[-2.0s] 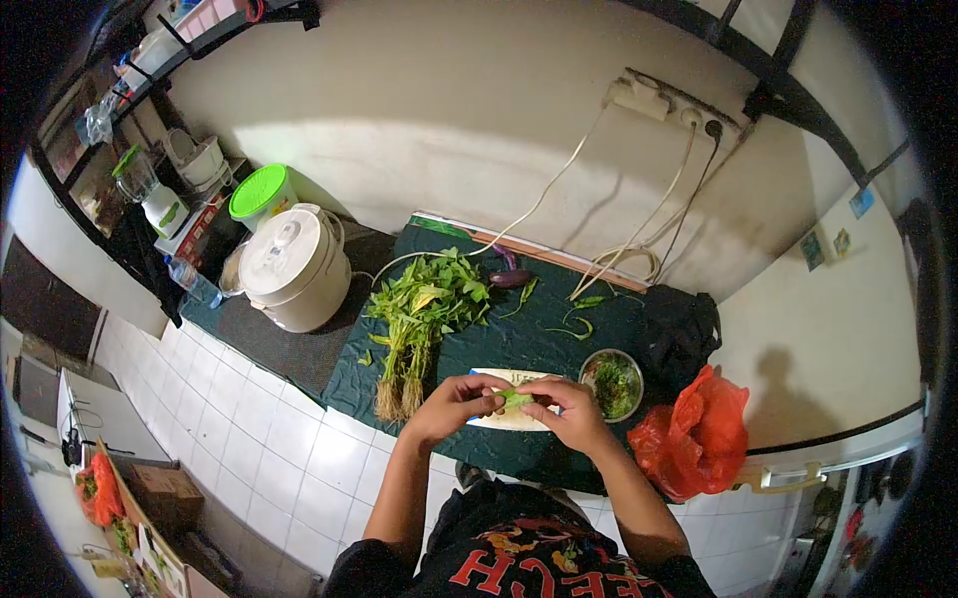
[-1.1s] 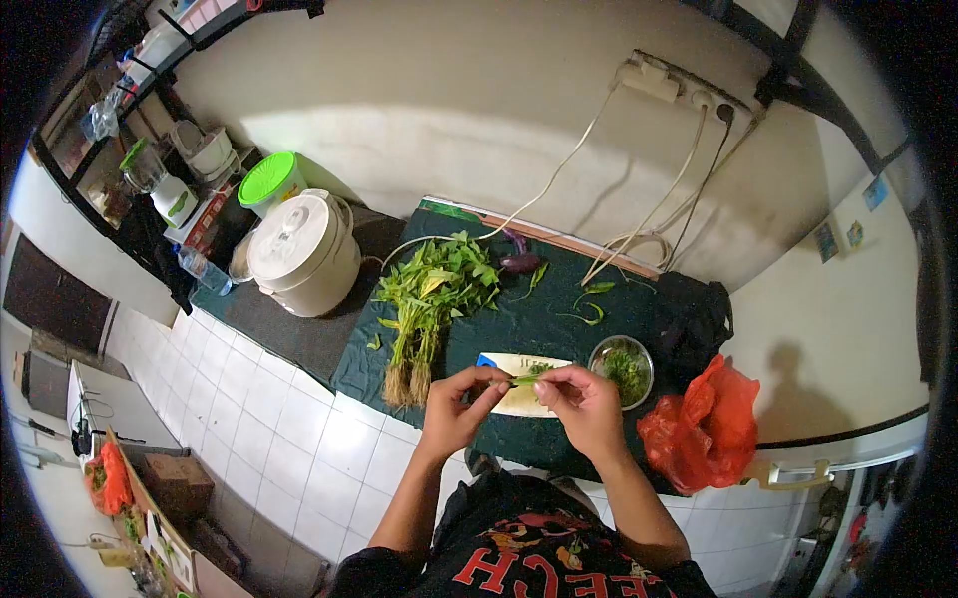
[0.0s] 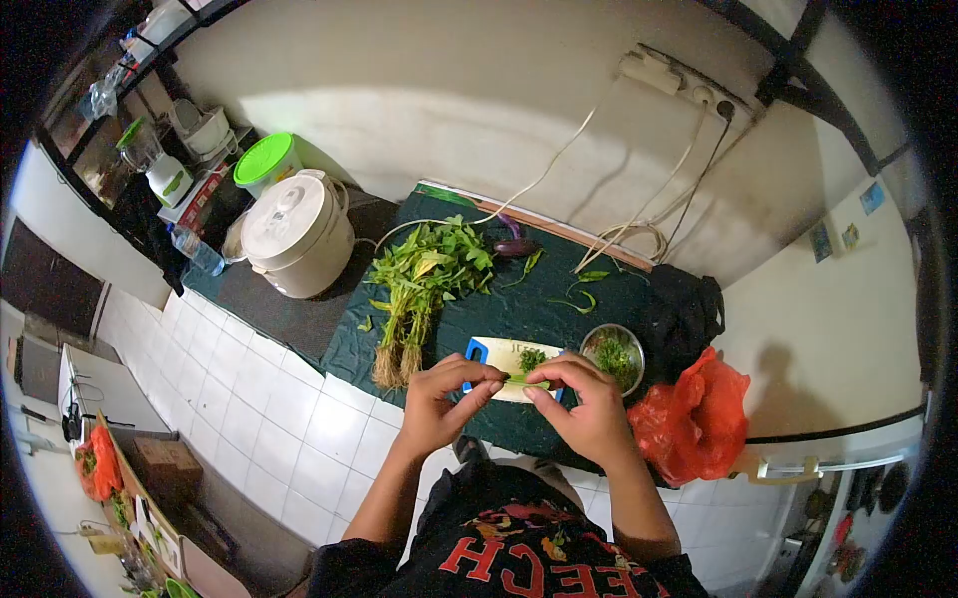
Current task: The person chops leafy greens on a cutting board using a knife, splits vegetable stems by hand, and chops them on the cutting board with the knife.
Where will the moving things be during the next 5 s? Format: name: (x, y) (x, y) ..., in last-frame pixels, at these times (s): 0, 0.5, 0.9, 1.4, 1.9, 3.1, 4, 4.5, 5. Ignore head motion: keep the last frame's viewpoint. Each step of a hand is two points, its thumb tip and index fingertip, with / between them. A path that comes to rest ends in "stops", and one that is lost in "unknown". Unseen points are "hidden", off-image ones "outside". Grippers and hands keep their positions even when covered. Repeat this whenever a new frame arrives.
small green leaf piece: (518, 380) (521, 376) (544, 390) (567, 392) (572, 400) (491, 377) (524, 369) stops
kitchen knife with dark handle: hidden hidden (574, 366) (574, 366) (588, 374) (525, 393) (534, 384) stops
left hand: (496, 386)/(496, 375) (497, 378)/(499, 364) (524, 400)/(526, 384) (552, 394)/(566, 381) (573, 406)/(573, 395) (490, 379)/(488, 376) (519, 380)/(524, 371) (514, 381)/(518, 376) (515, 382)/(518, 377)
right hand: (533, 392)/(539, 380) (546, 376)/(549, 370) (561, 390)/(573, 387) (582, 383)/(584, 411) (587, 391)/(579, 419) (532, 427)/(542, 413) (537, 414)/(545, 418) stops

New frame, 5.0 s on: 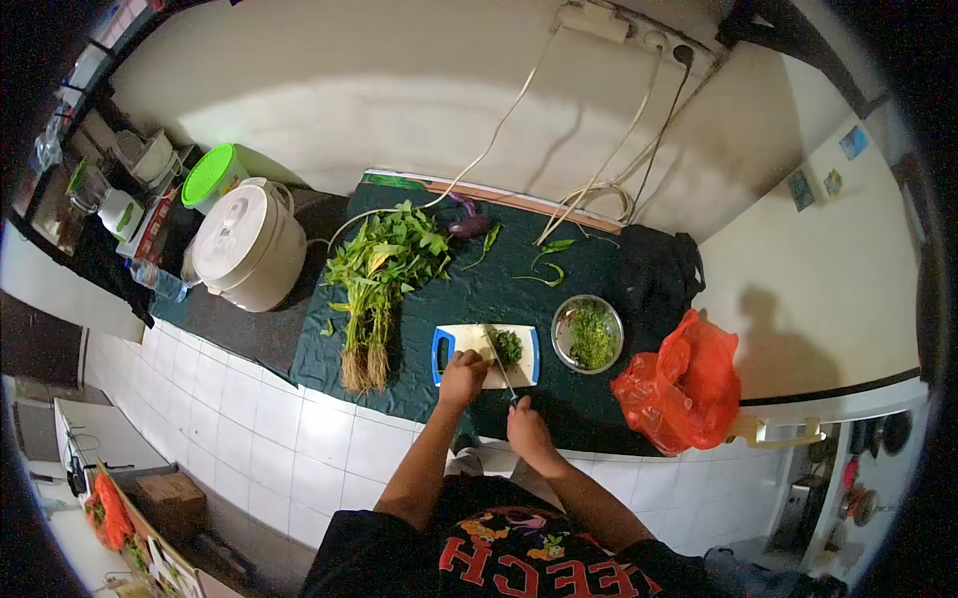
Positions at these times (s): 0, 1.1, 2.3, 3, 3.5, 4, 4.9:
kitchen knife with dark handle: (504, 374) (499, 370) (491, 371) (492, 382) (492, 384) (488, 380) (485, 374)
left hand: (487, 370)/(489, 364) (481, 368)/(482, 363) (482, 373)/(480, 370) (478, 372)/(477, 367) (475, 371)/(473, 367) (470, 378)/(471, 376) (468, 375)/(471, 371)
right hand: (512, 408)/(522, 408) (506, 398)/(520, 394) (496, 400)/(509, 398) (496, 412)/(509, 410) (498, 417)/(510, 415) (493, 411)/(506, 411) (492, 404)/(506, 399)

